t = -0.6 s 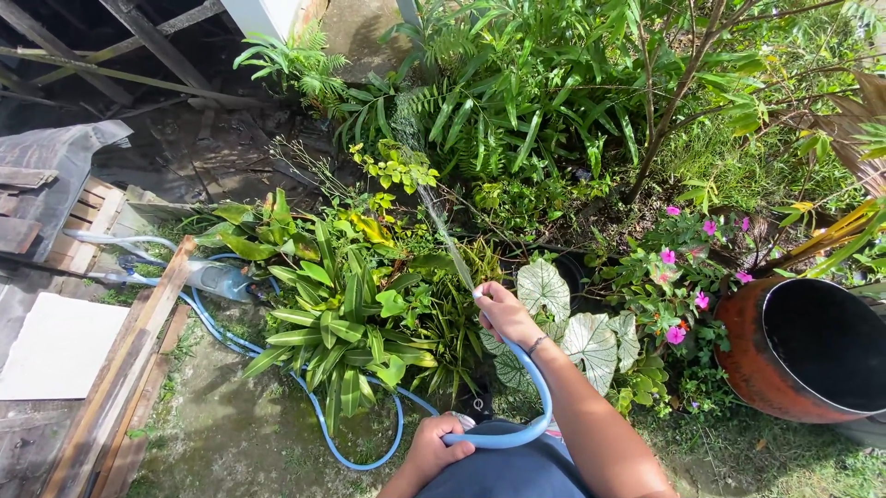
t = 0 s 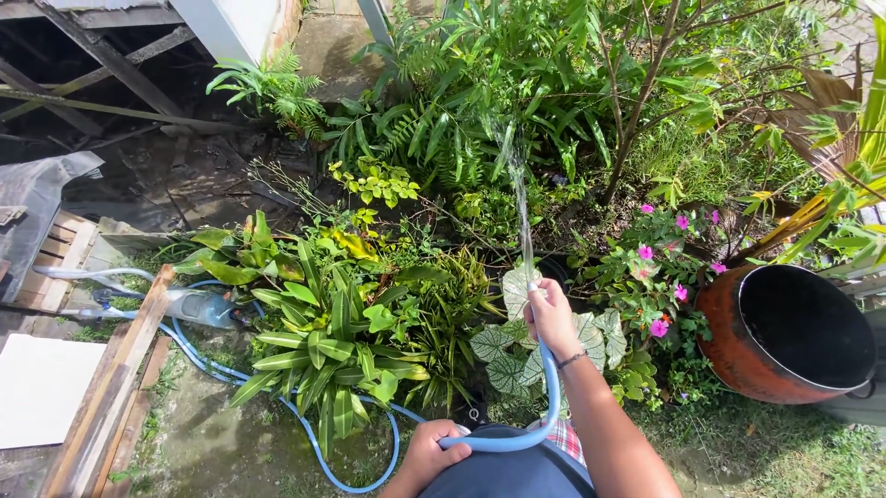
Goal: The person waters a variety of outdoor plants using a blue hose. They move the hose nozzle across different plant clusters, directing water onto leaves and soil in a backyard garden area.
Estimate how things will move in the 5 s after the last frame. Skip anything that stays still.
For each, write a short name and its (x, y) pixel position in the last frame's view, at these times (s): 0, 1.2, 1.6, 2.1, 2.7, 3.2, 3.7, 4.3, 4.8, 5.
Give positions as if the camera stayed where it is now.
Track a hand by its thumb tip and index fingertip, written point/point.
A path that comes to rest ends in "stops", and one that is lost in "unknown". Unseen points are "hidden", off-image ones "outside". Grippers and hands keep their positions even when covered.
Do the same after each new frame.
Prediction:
blue garden hose: (540, 434) (535, 437) (536, 439) (534, 429) (539, 419) (536, 419) (538, 412) (534, 421) stops
left hand: (471, 445)/(457, 451) (464, 440)/(448, 447) (463, 443)/(450, 448) (460, 434)/(446, 442) (459, 428)/(444, 434) (459, 423)/(443, 433) (462, 425)/(446, 434) (457, 428)/(439, 439) stops
right hand: (531, 289)/(528, 291) (513, 324)/(515, 331) (525, 291)/(524, 298) (526, 314)/(526, 324) (551, 272)/(546, 274) (533, 311)/(533, 319) (559, 273)/(554, 274) (536, 325)/(535, 331) (543, 327)/(541, 332) (535, 322)/(535, 327)

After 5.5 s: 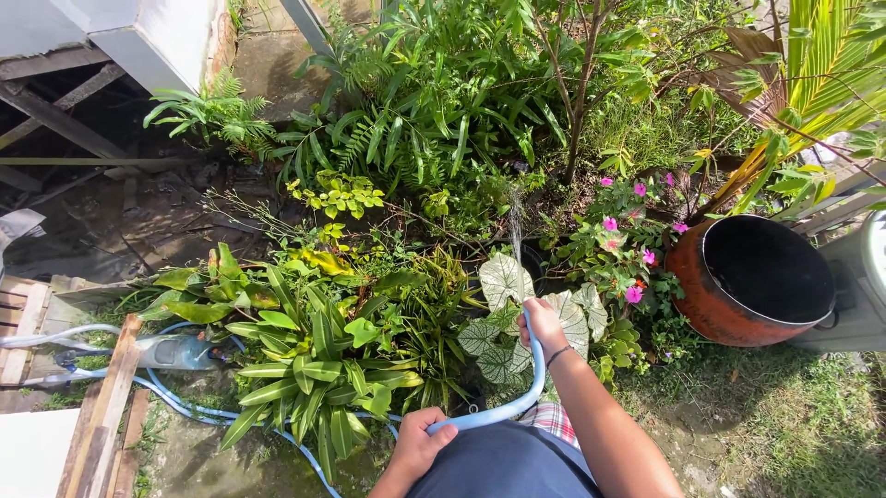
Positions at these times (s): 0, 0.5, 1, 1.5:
right hand: (528, 302)/(525, 305) (541, 299)/(538, 300) (558, 298)/(554, 296) (563, 279)/(558, 280)

